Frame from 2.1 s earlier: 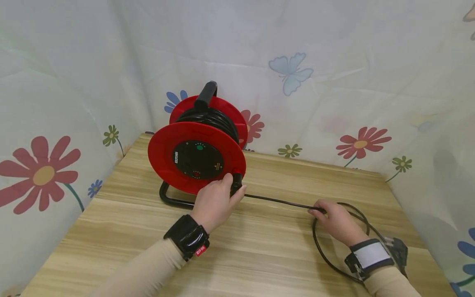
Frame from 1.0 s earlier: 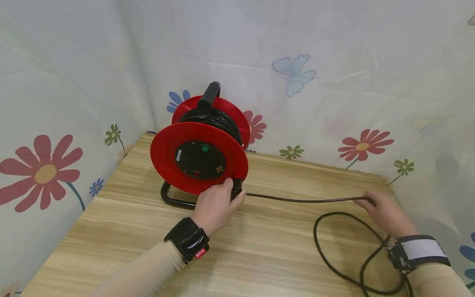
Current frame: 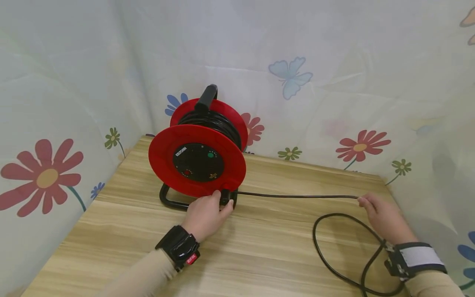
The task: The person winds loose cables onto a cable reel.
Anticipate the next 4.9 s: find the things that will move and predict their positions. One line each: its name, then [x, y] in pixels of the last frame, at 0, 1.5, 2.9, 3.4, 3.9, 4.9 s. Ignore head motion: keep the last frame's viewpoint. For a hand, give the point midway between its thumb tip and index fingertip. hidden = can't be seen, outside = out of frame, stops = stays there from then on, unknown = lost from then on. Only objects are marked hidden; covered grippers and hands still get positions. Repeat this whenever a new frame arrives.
black power cable with plug: [356, 198] [333, 200] [308, 200] [303, 200] [297, 200] [282, 199]
left hand: [229, 203] [204, 207] [174, 194] [168, 189] [165, 183] [159, 169]
right hand: [359, 200] [333, 201] [306, 201] [300, 201] [294, 201] [279, 201]

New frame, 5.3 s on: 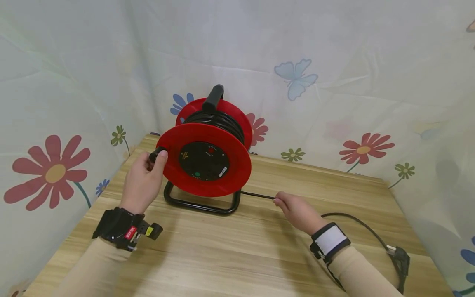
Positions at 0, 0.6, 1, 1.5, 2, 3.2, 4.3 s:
black power cable with plug: [279, 200] [272, 199] [290, 203] [338, 214] [339, 210] [329, 212] [323, 213]
left hand: [169, 160] [174, 152] [173, 152] [172, 151] [174, 150] [190, 144] [204, 145]
right hand: [277, 202] [270, 201] [288, 206] [341, 218] [344, 213] [331, 216] [320, 215]

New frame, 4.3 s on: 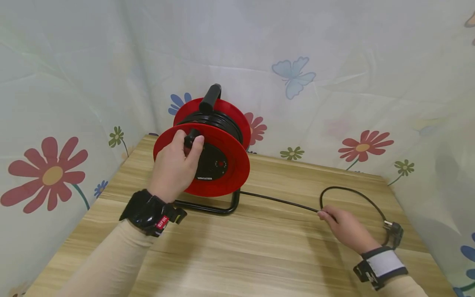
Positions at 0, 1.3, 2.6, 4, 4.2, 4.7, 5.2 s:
black power cable with plug: [322, 211] [315, 210] [311, 205] [308, 198] [307, 196] [304, 194] [303, 194]
left hand: [202, 145] [218, 150] [233, 159] [245, 172] [246, 174] [247, 180] [247, 181]
right hand: [319, 213] [308, 213] [296, 211] [282, 209] [278, 208] [273, 207] [271, 207]

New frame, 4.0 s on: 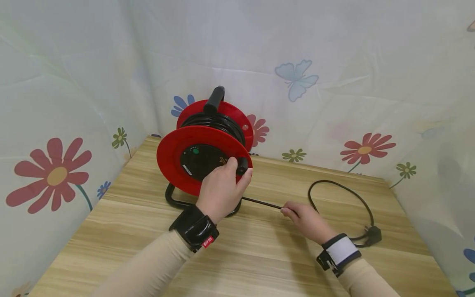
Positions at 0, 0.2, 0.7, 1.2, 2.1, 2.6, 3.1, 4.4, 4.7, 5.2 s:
black power cable with plug: [310, 200] [309, 198] [306, 196] [306, 196] [342, 204] [338, 204] [331, 205] [315, 205] [313, 205] [308, 205]
left hand: [248, 173] [249, 176] [250, 181] [250, 183] [250, 186] [248, 193] [244, 197] [231, 203] [228, 204] [222, 205]
right hand: [284, 210] [281, 210] [276, 208] [274, 208] [352, 209] [343, 209] [335, 209] [318, 209] [316, 209] [309, 209]

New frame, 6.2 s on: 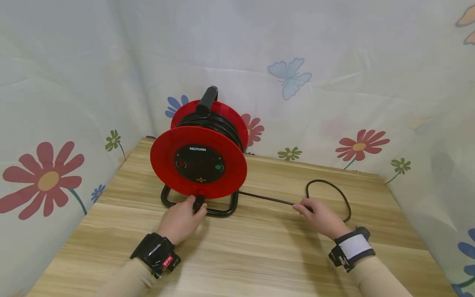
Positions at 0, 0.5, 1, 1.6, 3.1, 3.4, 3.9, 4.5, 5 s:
black power cable with plug: [298, 205] [333, 195] [335, 199] [327, 204] [303, 205] [297, 205] [291, 205] [284, 204] [278, 204]
left hand: [205, 206] [206, 206] [204, 206] [192, 203] [168, 185] [164, 179] [163, 171] [165, 162] [170, 154]
right hand: [300, 209] [352, 203] [347, 205] [335, 209] [307, 210] [300, 211] [291, 210] [281, 210] [274, 210]

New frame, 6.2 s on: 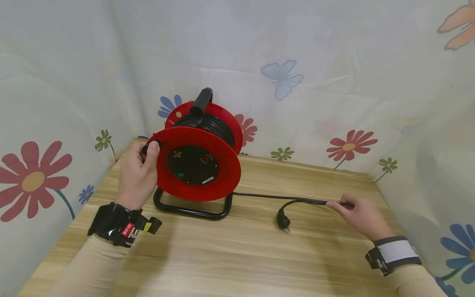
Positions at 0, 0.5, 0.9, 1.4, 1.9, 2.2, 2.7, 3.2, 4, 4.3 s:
black power cable with plug: [315, 201] [321, 199] [314, 198] [309, 201] [305, 203] [301, 204] [296, 205] [291, 206] [288, 207] [286, 206]
left hand: [161, 151] [161, 151] [171, 149] [183, 147] [194, 149] [202, 151] [213, 154] [220, 159] [227, 164] [233, 169]
right hand: [334, 206] [337, 201] [328, 203] [321, 206] [314, 208] [309, 209] [301, 209] [294, 209] [291, 210] [290, 210]

